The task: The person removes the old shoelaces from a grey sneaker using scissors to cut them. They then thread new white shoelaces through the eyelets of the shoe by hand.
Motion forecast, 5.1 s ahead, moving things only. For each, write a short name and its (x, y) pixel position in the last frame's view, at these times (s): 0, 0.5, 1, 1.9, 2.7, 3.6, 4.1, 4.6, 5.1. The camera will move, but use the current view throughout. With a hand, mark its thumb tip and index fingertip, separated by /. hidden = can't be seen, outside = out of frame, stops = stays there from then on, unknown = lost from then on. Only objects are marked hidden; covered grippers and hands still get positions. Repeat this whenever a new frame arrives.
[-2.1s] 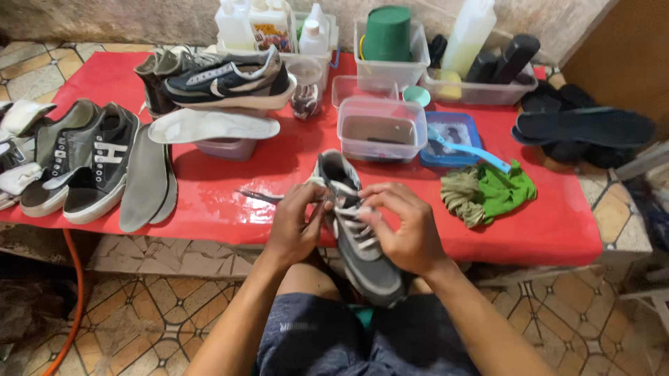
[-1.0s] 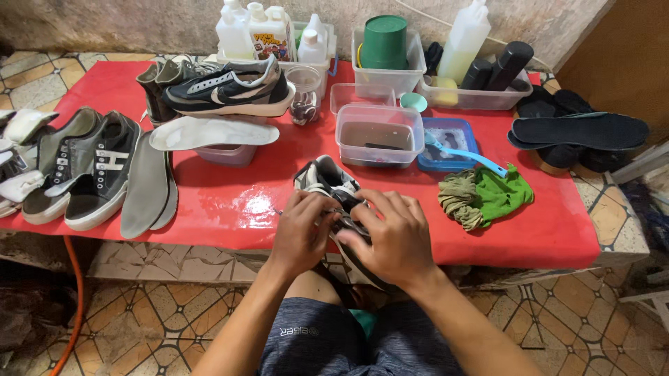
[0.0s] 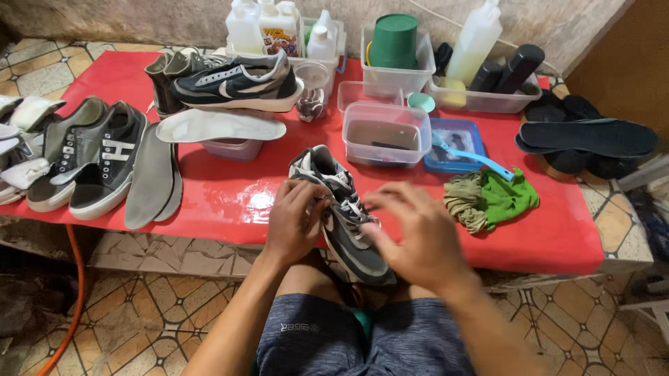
left hand: (327, 201)/(329, 198) (345, 210)/(346, 209) (330, 201)/(329, 199) (336, 212)/(336, 198) (338, 220)/(348, 204) (339, 210)/(347, 194) (343, 216)/(358, 197) (342, 218)/(347, 199) (339, 217)/(349, 202)
right hand: (366, 230)/(364, 202) (354, 222)/(358, 219) (366, 268)/(391, 271) (344, 213)/(352, 212) (344, 216)/(350, 217) (344, 216)/(351, 216) (349, 215)/(352, 212) (349, 218)/(350, 217) (347, 221)/(347, 220)

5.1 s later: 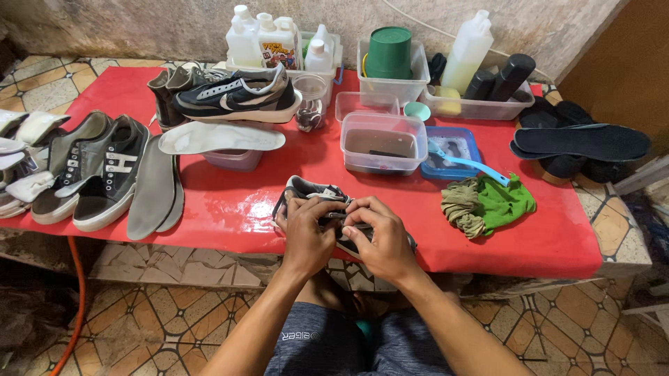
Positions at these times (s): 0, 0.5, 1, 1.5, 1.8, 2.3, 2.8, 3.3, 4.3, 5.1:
left hand: (338, 223)/(347, 209) (337, 224)/(345, 215) (337, 225)/(342, 215) (333, 224)/(335, 217) (335, 223)/(343, 212) (337, 228)/(344, 203) (332, 232)/(341, 209) (337, 227)/(344, 210) (333, 228)/(340, 207) (331, 227)/(337, 205)
right hand: (345, 228)/(345, 227) (344, 232)/(344, 229) (344, 230)/(353, 224) (343, 226)/(348, 228) (344, 224)/(349, 224) (344, 228)/(348, 228) (345, 230)/(346, 231) (344, 230)/(348, 231) (357, 217)/(355, 217) (353, 231)/(354, 233)

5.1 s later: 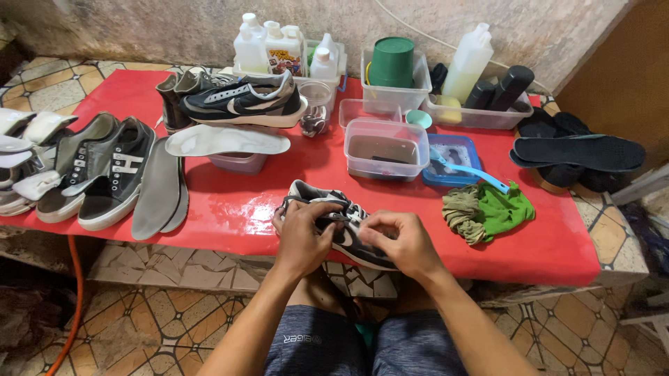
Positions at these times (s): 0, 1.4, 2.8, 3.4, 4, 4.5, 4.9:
white and black shoelaces: (355, 217) (344, 224) (315, 216) (331, 226) (325, 222) (327, 225) (322, 227)
left hand: (335, 230)/(341, 209) (312, 224)/(316, 212) (266, 185)/(263, 159) (321, 200)/(325, 196) (311, 193)/(314, 193) (357, 173)/(362, 144) (313, 164)/(311, 143)
right hand: (357, 234)/(358, 236) (389, 205)/(380, 182) (341, 221)/(336, 211) (339, 220)/(338, 212) (344, 218)/(341, 209) (342, 218)/(343, 211) (340, 222)/(339, 220)

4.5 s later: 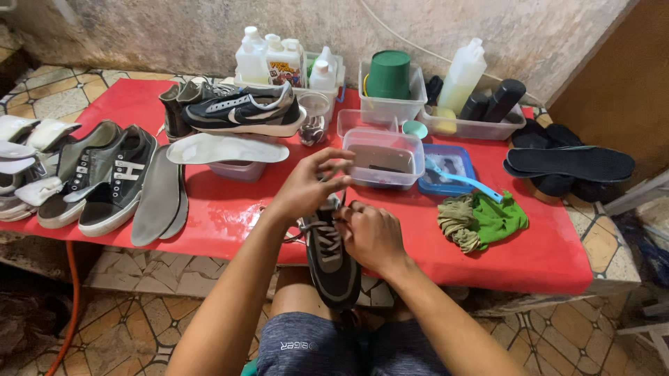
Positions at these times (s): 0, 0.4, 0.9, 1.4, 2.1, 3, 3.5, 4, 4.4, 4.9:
white and black shoelaces: (324, 232) (319, 234) (327, 226) (333, 231) (329, 233) (334, 234) (340, 227) (335, 227) stops
left hand: (353, 182)/(358, 154) (311, 172)/(310, 152) (332, 234)/(333, 212) (336, 236)/(329, 227) (309, 200)/(316, 217) (332, 240)/(335, 226) (337, 233)/(334, 230) (338, 236)/(333, 232) (338, 232)/(333, 232) (342, 237)/(334, 233)
right hand: (339, 226)/(340, 219) (337, 229)/(336, 227) (342, 225)/(342, 221) (345, 224)/(344, 224) (340, 226)/(341, 222) (352, 231)/(349, 220) (351, 228)/(346, 210) (348, 228)/(343, 213) (359, 234)/(341, 219) (341, 227)/(338, 225)

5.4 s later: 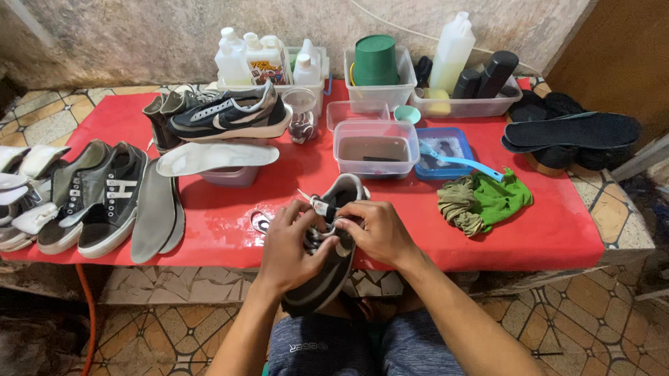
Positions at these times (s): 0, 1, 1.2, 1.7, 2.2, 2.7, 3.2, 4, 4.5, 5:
grey and black sneaker: (325, 245) (333, 237) (334, 238) (334, 241) (339, 238) (345, 238) (343, 238) (359, 238) (362, 237) (366, 236)
white and black shoelaces: (320, 232) (330, 233) (332, 229) (332, 236) (340, 232) (348, 237) (348, 239) (356, 234) (362, 235) (367, 234)
left hand: (335, 239)/(322, 232) (331, 220)/(333, 220) (328, 201)/(337, 195) (356, 202)/(346, 208) (343, 200)/(339, 203) (343, 211)/(341, 206) (345, 207)/(343, 203) (351, 211)/(340, 191) (357, 212)/(354, 221) (361, 204)/(354, 211)
right hand: (336, 222)/(334, 217) (340, 231)/(336, 223) (347, 224)/(339, 223) (343, 229)/(344, 232) (361, 230)/(363, 239) (372, 211)/(362, 208) (352, 218)/(353, 224) (369, 214)/(366, 221) (372, 216)/(370, 214) (379, 209)/(379, 217)

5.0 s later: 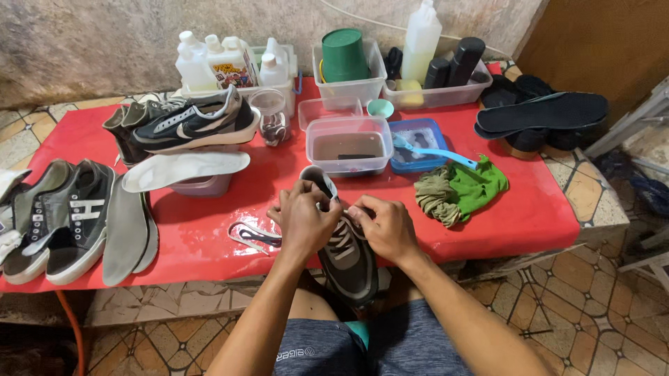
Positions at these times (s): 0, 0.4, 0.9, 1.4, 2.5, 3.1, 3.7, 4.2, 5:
left hand: (335, 205)/(329, 213) (325, 211)/(327, 200) (327, 200)/(326, 187) (327, 197)/(325, 210) (317, 214)/(316, 185) (317, 227)/(327, 217) (328, 233)/(324, 227) (317, 211)/(318, 221) (331, 234)/(328, 219)

